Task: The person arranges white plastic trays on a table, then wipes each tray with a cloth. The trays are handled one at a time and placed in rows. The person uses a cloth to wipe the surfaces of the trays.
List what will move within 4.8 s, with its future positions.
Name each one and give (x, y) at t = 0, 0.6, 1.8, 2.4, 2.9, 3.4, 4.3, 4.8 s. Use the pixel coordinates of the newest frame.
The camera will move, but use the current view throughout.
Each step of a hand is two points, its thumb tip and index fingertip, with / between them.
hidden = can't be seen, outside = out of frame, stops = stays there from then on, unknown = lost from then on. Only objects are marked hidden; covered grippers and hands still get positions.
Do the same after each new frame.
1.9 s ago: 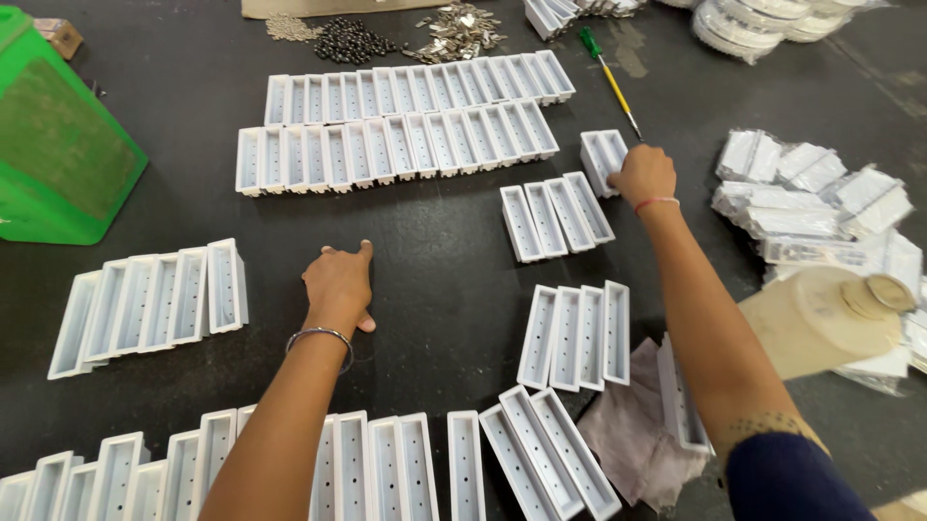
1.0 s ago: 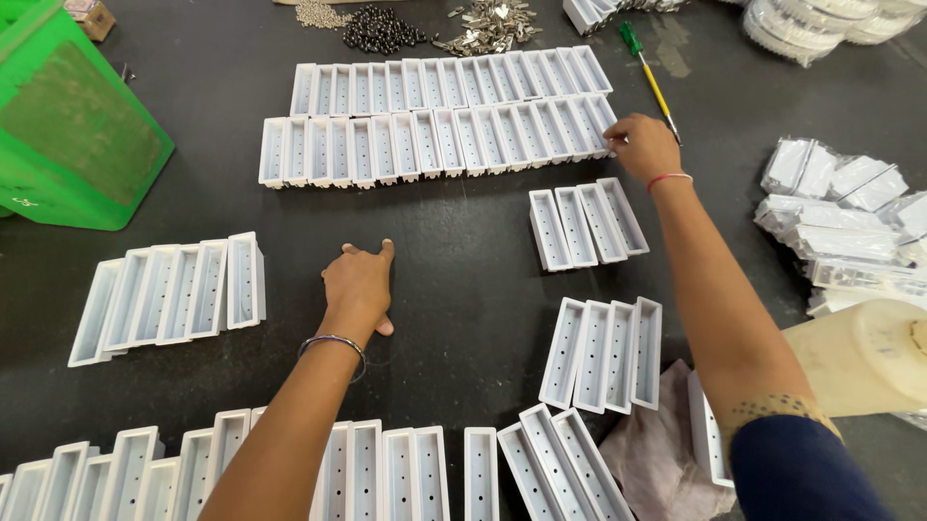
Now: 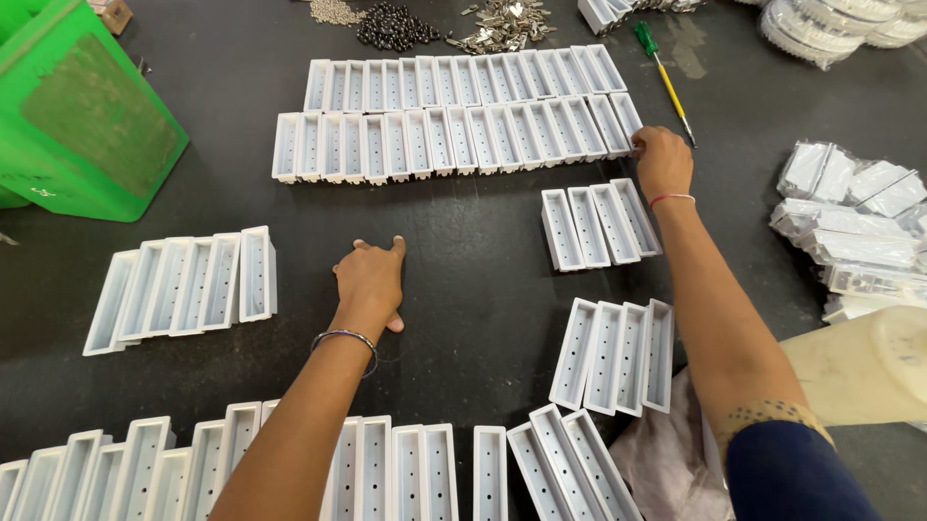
white plastic tray: (637, 217) (637, 217) (637, 217) (637, 217) (649, 196) (645, 122) (640, 115) (640, 115)
left hand: (385, 291)/(394, 233) (384, 287)/(395, 233) (385, 287)/(396, 233) (389, 278)/(396, 233) (387, 280)/(392, 234) (386, 330)/(393, 236) (391, 269)/(394, 228) (390, 278)/(394, 229)
right hand: (640, 149)/(635, 142) (640, 148)/(636, 140) (621, 156)/(623, 138) (655, 155)/(659, 136) (685, 233)/(679, 219) (663, 133)/(661, 119) (601, 207)/(611, 207) (597, 223)/(609, 218)

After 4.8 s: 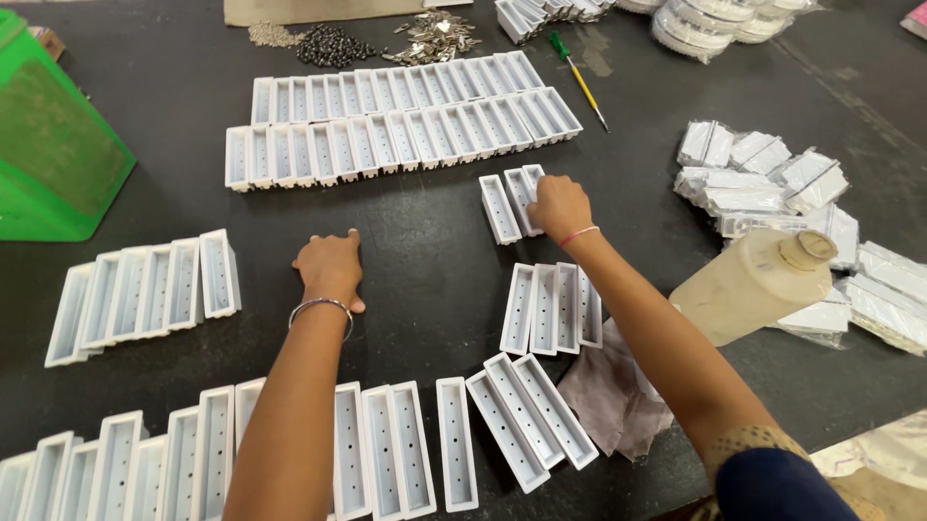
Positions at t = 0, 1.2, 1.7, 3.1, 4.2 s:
pair of white plastic trays: (527, 197) (567, 158) (570, 156) (582, 158) (582, 158)
white plastic tray: (498, 208) (498, 208) (498, 208) (551, 159) (558, 168)
left hand: (351, 276)/(350, 230) (348, 273)/(350, 227) (350, 285)/(350, 229) (351, 280)/(350, 226) (360, 289)/(360, 264)
right hand: (536, 207)/(546, 202) (571, 189)/(578, 187) (576, 181)/(583, 181) (550, 177)/(564, 173) (618, 424)/(609, 432)

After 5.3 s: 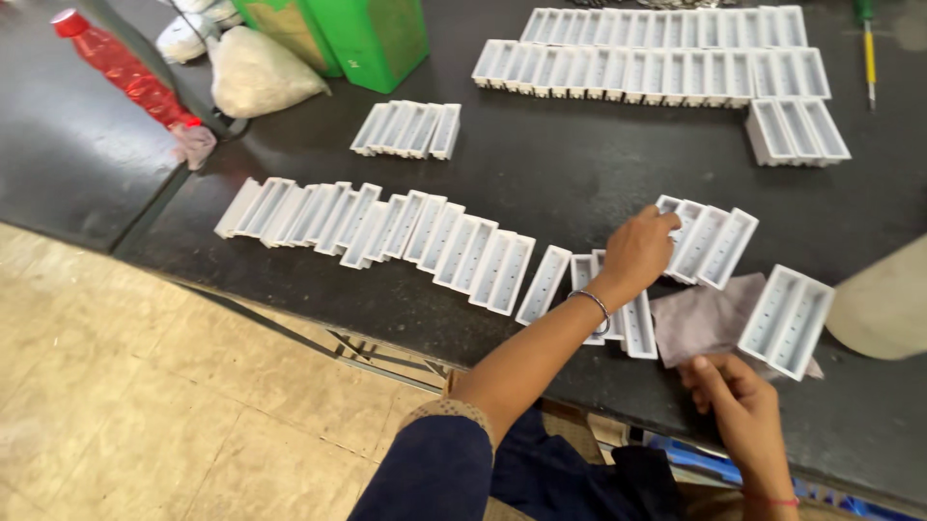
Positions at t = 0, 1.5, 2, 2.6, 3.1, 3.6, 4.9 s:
pair of white plastic trays: (436, 130) (476, 136) (573, 155) (585, 150) (595, 140) (556, 188) (565, 200)
pair of white plastic trays: (403, 127) (403, 127) (403, 127) (403, 127) (403, 127) (403, 127) (420, 144)
pair of white plastic trays: (372, 127) (372, 127) (372, 127) (372, 127) (372, 127) (372, 127) (386, 141)
left hand: (671, 235)/(678, 219) (468, 143)/(467, 135) (558, 151)/(556, 145) (578, 150)/(579, 137) (577, 148)/(580, 147) (550, 197)/(547, 185) (419, 162)/(411, 155)
right hand: (700, 364)/(688, 369) (702, 383)/(693, 382) (684, 382)/(675, 382) (681, 375)/(671, 374) (696, 369)/(690, 366) (686, 370)/(681, 370) (709, 375)/(705, 372)

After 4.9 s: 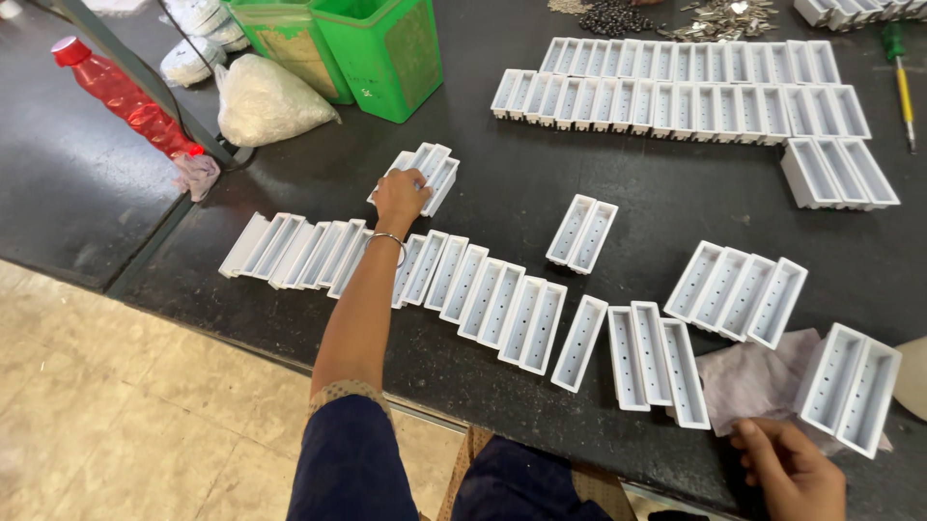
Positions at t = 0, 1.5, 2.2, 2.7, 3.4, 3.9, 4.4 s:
pair of white plastic trays: (582, 233) (573, 233) (628, 236) (631, 235) (715, 181) (748, 171) (724, 170)
pair of white plastic trays: (433, 177) (568, 172) stops
pair of white plastic trays: (398, 174) (536, 166) stops
left hand: (430, 192)/(422, 185) (574, 245)/(566, 230) (590, 217)/(587, 208) (613, 275)/(628, 264) (720, 211)/(728, 208) (739, 200)/(760, 190) (735, 201)/(759, 187)
right hand: (747, 430)/(740, 425) (697, 410)/(685, 420) (705, 415)/(691, 418) (703, 416)/(690, 421) (705, 410)/(693, 419) stops

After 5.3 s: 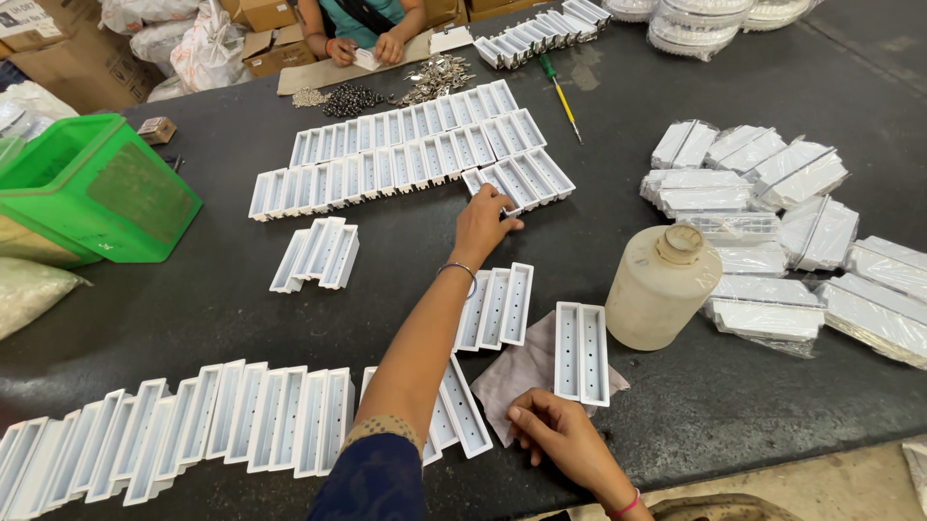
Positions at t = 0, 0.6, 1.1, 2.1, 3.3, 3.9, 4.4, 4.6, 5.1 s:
pair of white plastic trays: (332, 253) (332, 253) (332, 253) (332, 253) (349, 242) (403, 248) (400, 251) (401, 251) (436, 221)
left hand: (513, 226)/(509, 212) (514, 211)/(514, 207) (569, 202)/(561, 173) (527, 220)/(529, 176) (348, 246)/(346, 245) (411, 251)/(410, 244) (393, 273)/(392, 247) (407, 260)/(393, 252) (436, 228)/(429, 225)
right hand: (514, 413)/(512, 425) (525, 406)/(520, 414) (519, 413)/(513, 424) (518, 413)/(513, 424) (535, 397)/(527, 403) (528, 399)/(523, 407) (526, 402)/(521, 408) (523, 407)/(519, 412) (518, 408)/(515, 414)

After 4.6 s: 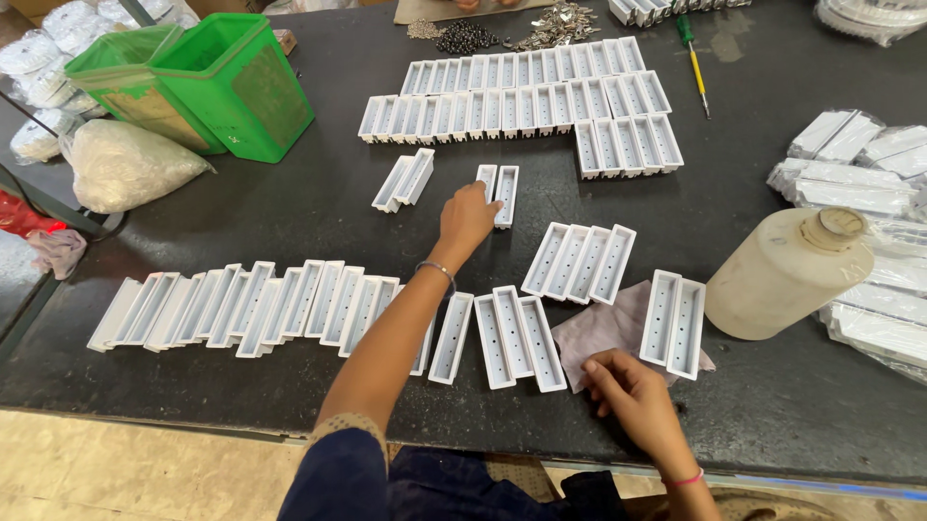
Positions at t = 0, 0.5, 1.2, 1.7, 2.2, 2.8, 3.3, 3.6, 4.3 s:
pair of white plastic trays: (495, 194) (533, 172) (557, 152) stops
pair of white plastic trays: (403, 179) (403, 179) (403, 179) (403, 179) (410, 172) (490, 167) (520, 160) stops
left hand: (497, 206)/(483, 196) (529, 180)/(522, 176) (555, 185)/(551, 156) (549, 178)/(552, 168) (417, 176)/(402, 170) (488, 171)/(483, 168) (525, 158)/(516, 155) (530, 158)/(516, 156) (499, 182)/(498, 160)

